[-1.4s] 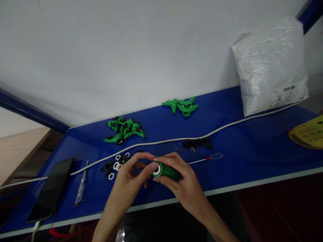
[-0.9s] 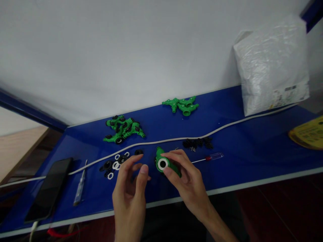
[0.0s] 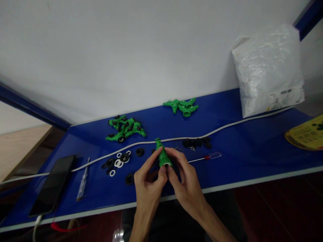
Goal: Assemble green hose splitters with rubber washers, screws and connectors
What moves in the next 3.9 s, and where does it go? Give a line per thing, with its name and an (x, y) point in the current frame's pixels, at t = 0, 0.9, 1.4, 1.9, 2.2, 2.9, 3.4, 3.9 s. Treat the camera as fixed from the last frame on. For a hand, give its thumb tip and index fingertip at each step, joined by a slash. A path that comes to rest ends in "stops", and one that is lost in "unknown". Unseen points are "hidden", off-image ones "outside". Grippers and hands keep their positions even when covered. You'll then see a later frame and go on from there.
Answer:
green hose splitter: (164, 157) (163, 158) (159, 159) (160, 157) (163, 157) (85, 189) (161, 170) (165, 171)
white rubber washer: (167, 165) (166, 165) (163, 164) (160, 162) (163, 159) (73, 195) hidden hidden
black threaded connector: (130, 179) (130, 179) (130, 179) (130, 179) (130, 179) (128, 181) (157, 170) (161, 170)
left hand: (163, 165)/(162, 149) (163, 166)/(160, 151) (158, 163)/(157, 149) (162, 160)/(158, 148) (167, 166)/(161, 147) (87, 186)/(88, 171) (167, 174)/(163, 153) (170, 177)/(168, 159)
right hand: (167, 166)/(165, 150) (168, 166)/(167, 155) (166, 171)/(164, 155) (164, 170)/(162, 152) (162, 170)/(163, 149) (133, 185)/(128, 174) (169, 174)/(162, 162) (164, 176)/(173, 171)

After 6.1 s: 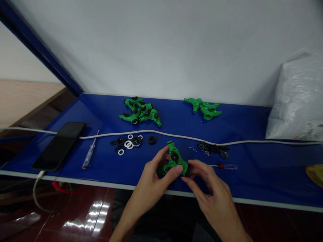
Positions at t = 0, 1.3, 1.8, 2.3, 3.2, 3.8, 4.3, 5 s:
green hose splitter: (175, 163) (174, 163) (175, 163) (174, 162) (168, 164) (121, 167) (125, 167) (122, 169)
black threaded connector: (189, 169) (187, 169) (188, 169) (187, 170) (180, 171) (130, 172) (134, 173) (131, 175)
black threaded connector: (136, 142) (136, 142) (136, 142) (136, 142) (136, 142) (136, 142) (143, 144) (142, 147)
left hand: (177, 167)/(168, 147) (179, 166)/(170, 147) (179, 167)/(171, 148) (178, 165)/(170, 148) (169, 170)/(160, 148) (118, 168)/(117, 157) (120, 170)/(120, 159) (120, 171)/(120, 159)
right hand: (186, 176)/(187, 164) (182, 174)/(185, 166) (185, 174)/(184, 173) (183, 176)/(186, 168) (177, 168)/(180, 178) (140, 152)/(135, 143) (142, 149)/(142, 149) (136, 145)/(136, 142)

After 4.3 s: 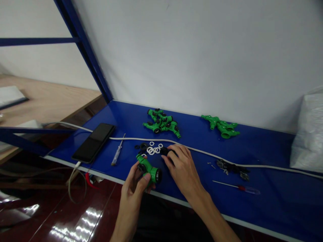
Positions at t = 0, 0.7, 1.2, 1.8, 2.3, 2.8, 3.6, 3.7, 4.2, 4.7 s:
green hose splitter: (149, 169) (148, 171) (148, 170) (177, 169) (191, 168) (191, 168) (191, 167) (191, 167) (187, 166) (190, 163)
black threaded connector: (159, 176) (159, 177) (157, 177) (186, 176) (199, 177) (198, 175) (198, 173) (198, 172) (195, 173) (198, 173)
black threaded connector: (164, 151) (163, 154) hidden hidden (172, 152) stops
small white rubber washer: hidden hidden hidden (194, 181) (210, 179) (209, 176) (203, 172) (203, 171) (201, 173) (199, 174)
left hand: (148, 171)/(144, 162) (149, 172)/(145, 162) (149, 172)/(145, 163) (177, 165)/(171, 157) (195, 165)/(187, 158) (193, 163)/(188, 161) (192, 163)/(188, 163) (193, 163)/(189, 164) (191, 163)/(182, 157) (192, 165)/(183, 152)
right hand: (164, 156)/(164, 156) (159, 152)/(158, 149) (157, 150)/(155, 151) (197, 179)/(197, 180) (212, 176)/(211, 180) (213, 184)/(210, 180) (206, 188)/(203, 172) (205, 187)/(202, 172) (201, 182)/(197, 177) (204, 180)/(201, 167)

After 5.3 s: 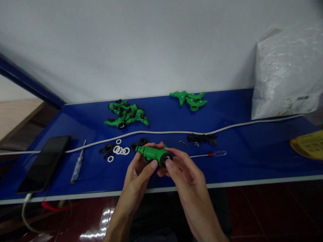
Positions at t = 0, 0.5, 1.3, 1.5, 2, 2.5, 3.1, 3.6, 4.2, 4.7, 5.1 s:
green hose splitter: (154, 155) (153, 158) (153, 161) (158, 159) (160, 153) (153, 158) (158, 157) (158, 157) (161, 155) (163, 157) (166, 158)
black threaded connector: (166, 160) (162, 164) (164, 166) (169, 163) (167, 165) (160, 167) (166, 161) (166, 163) (167, 160) (172, 165) (177, 166)
small white rubber washer: (167, 159) hidden hidden hidden (167, 167) hidden hidden hidden (167, 160) hidden hidden
left hand: (155, 160)/(153, 146) (154, 158)/(150, 150) (154, 162)/(149, 155) (146, 158)/(151, 159) (157, 159)/(155, 145) (149, 154)/(153, 146) (153, 158)/(148, 152) (154, 158)/(147, 153) (154, 156)/(151, 147) (159, 159)/(153, 150) (163, 166)/(155, 153)
right hand: (167, 159)/(164, 152) (161, 162)/(159, 154) (164, 162)/(160, 157) (169, 161)/(163, 153) (169, 171)/(160, 151) (161, 165)/(158, 156) (166, 159)/(162, 150) (163, 161)/(161, 153) (167, 164)/(164, 149) (172, 163)/(167, 154) (176, 164)/(172, 157)

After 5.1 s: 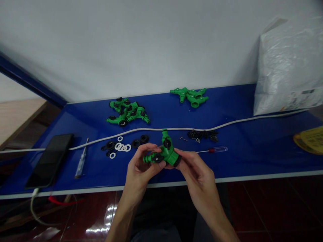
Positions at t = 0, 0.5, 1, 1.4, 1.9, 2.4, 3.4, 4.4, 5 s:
green hose splitter: (167, 154) (168, 153) (163, 112) (141, 117) stops
black threaded connector: (178, 161) (179, 160) (173, 110) (152, 113) stops
green hose splitter: (182, 93) (182, 93) (182, 93) (182, 93) (181, 95) (170, 124) (161, 160) (161, 161) (160, 162)
black valve knob: hidden hidden hidden hidden hidden hidden (192, 135) (177, 161) (176, 163)
left hand: (164, 161)/(155, 149) (167, 159)/(161, 151) (167, 162)/(172, 160) (168, 163)/(174, 162) (170, 162)/(175, 163) (152, 166)/(157, 162) (165, 169)/(158, 149) (159, 172)/(153, 154) (159, 168)/(153, 150)
right hand: (177, 159)/(172, 152) (172, 168)/(176, 151) (165, 115)/(171, 110) (147, 116)/(150, 111) (177, 100)/(178, 96) (168, 128)/(166, 116) (189, 136)/(190, 132) (175, 166)/(174, 158) (175, 168)/(174, 162)

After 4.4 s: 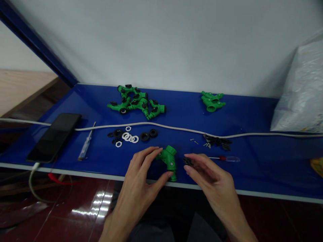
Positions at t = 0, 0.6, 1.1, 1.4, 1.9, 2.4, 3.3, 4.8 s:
black valve knob: (188, 161) (188, 163) (175, 160) (174, 159) (174, 160) (174, 160) (174, 157) (171, 157)
left hand: (166, 169)/(163, 150) (166, 166)/(163, 146) (167, 165)/(164, 148) (166, 165)/(165, 148) (165, 164)/(164, 148) (167, 167)/(162, 146) (175, 163)/(177, 154) (173, 163)/(176, 155)
right hand: (186, 167)/(185, 158) (185, 169)/(184, 162) (176, 165)/(173, 158) (172, 166)/(172, 165) (174, 162)/(177, 152) (192, 141)/(188, 139) (182, 159)/(179, 161) (178, 163)/(171, 162)

